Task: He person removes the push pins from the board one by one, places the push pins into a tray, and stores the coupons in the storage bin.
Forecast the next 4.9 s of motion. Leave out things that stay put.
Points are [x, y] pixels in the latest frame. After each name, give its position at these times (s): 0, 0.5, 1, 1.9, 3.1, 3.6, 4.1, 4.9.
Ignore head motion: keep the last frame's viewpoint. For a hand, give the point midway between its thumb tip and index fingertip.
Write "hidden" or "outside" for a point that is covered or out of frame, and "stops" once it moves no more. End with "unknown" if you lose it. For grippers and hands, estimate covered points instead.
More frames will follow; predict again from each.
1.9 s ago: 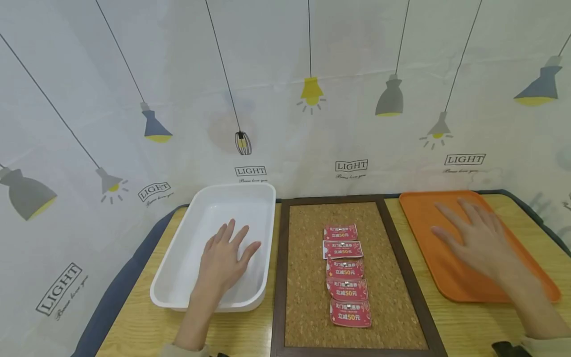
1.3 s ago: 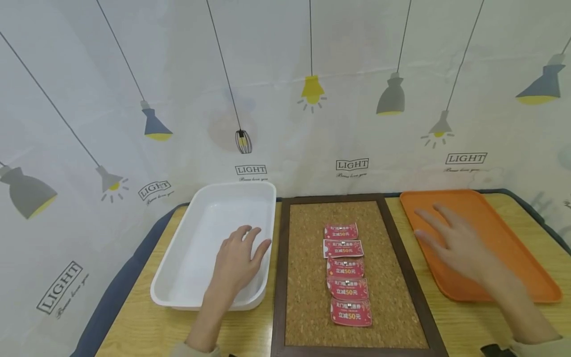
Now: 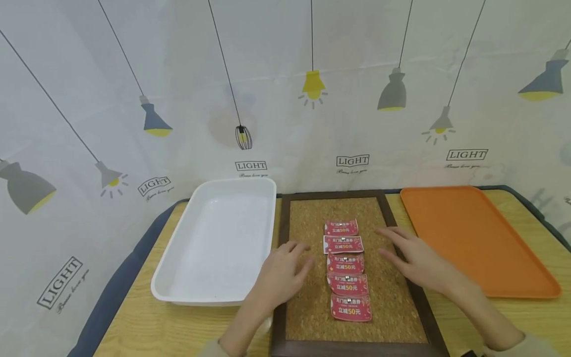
red paper coupon: [352, 308] [352, 308] [352, 308] [348, 310] [348, 310] [346, 311] [343, 303] [316, 266]
silver push pin: [350, 300] [350, 300] [350, 300] [348, 301] [347, 300] [347, 291] [348, 281] [382, 239]
left hand: [313, 250] [325, 264] [331, 280] [332, 291] [333, 291] [332, 291] [329, 284] [304, 254]
right hand: [371, 236] [361, 249] [348, 270] [344, 294] [344, 295] [345, 295] [346, 276] [378, 238]

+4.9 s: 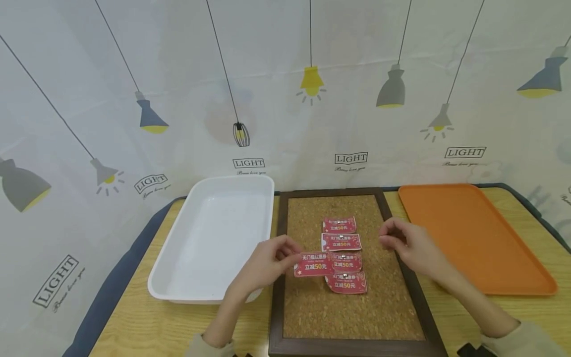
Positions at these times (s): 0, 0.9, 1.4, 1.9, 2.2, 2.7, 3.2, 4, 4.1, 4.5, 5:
red paper coupon: [314, 264] [260, 238] [241, 236] [230, 236] [227, 237] stops
silver push pin: [380, 237] [423, 223] [443, 222] [458, 225] [462, 227] stops
left hand: [302, 252] [251, 233] [233, 232] [221, 231] [218, 233] [214, 235] [213, 238] [210, 231] [211, 230] [222, 225] [243, 225]
right hand: [376, 236] [419, 221] [437, 220] [451, 221] [455, 224] [456, 225] [457, 226] [462, 221] [463, 220] [455, 216] [432, 212]

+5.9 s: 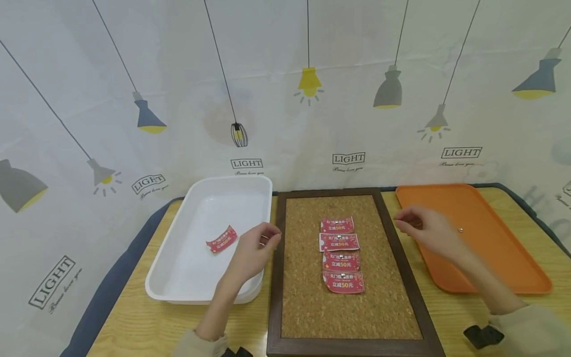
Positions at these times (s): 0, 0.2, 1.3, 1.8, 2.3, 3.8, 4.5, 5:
red paper coupon: [344, 282] [344, 282] [344, 282] [344, 282] [344, 283] [343, 283] [338, 282] [330, 277]
left hand: [282, 233] [290, 236] [321, 260] [325, 267] [324, 268] [324, 268] [321, 266] [313, 261]
right hand: [390, 219] [383, 223] [348, 254] [342, 265] [341, 268] [339, 268] [343, 263] [344, 262]

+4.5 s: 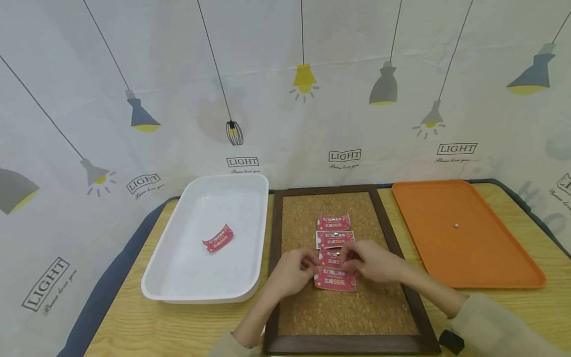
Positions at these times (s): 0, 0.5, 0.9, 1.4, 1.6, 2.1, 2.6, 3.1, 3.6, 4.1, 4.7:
red paper coupon: [335, 280] [326, 275] [320, 269] [299, 248] [290, 241] [259, 235] [236, 237] [226, 243] [219, 243] [211, 243] [214, 242]
silver push pin: [341, 268] [342, 264] [348, 257] [363, 244] [371, 238] [397, 226] [425, 220] [453, 220] [463, 225] stops
left hand: [317, 263] [309, 259] [303, 253] [283, 238] [274, 233] [245, 229] [225, 232] [215, 237] [208, 240] [203, 241] [200, 240]
right hand: [339, 260] [341, 259] [347, 252] [361, 241] [368, 236] [392, 225] [420, 219] [445, 217] [456, 221] [457, 223] [462, 222]

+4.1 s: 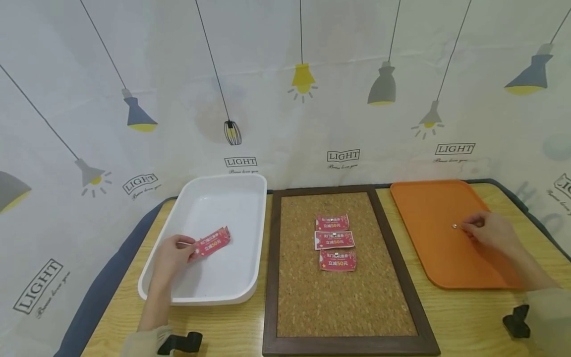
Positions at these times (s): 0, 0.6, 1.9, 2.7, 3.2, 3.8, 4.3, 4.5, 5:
left hand: [200, 242] [197, 241] [229, 228] [275, 235] [298, 245] [316, 254] stops
right hand: [455, 223] [461, 222] [429, 216] [388, 229] [369, 237] [352, 239] [349, 241] [346, 241] [337, 245]

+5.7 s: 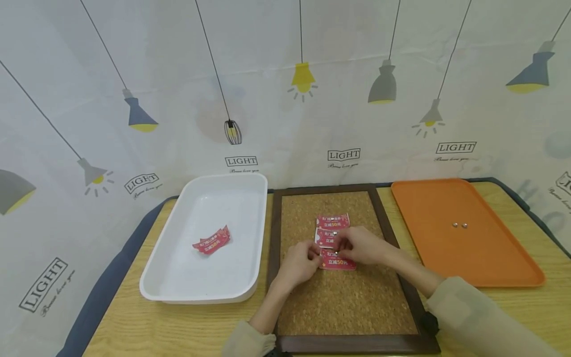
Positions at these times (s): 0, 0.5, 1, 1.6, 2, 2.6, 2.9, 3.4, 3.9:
red paper coupon: [337, 260] [337, 260] [336, 260] [335, 258] [322, 250] [292, 235] [273, 229] [244, 225] [229, 225]
silver push pin: [336, 253] [336, 253] [336, 254] [345, 250] [363, 234] [388, 227] [402, 224] [424, 218] [439, 216]
left hand: [320, 253] [320, 253] [319, 254] [318, 252] [305, 244] [277, 232] [259, 228] [233, 225] [218, 225]
right hand: [335, 248] [335, 248] [334, 248] [344, 245] [360, 231] [384, 224] [398, 222] [418, 217] [433, 216]

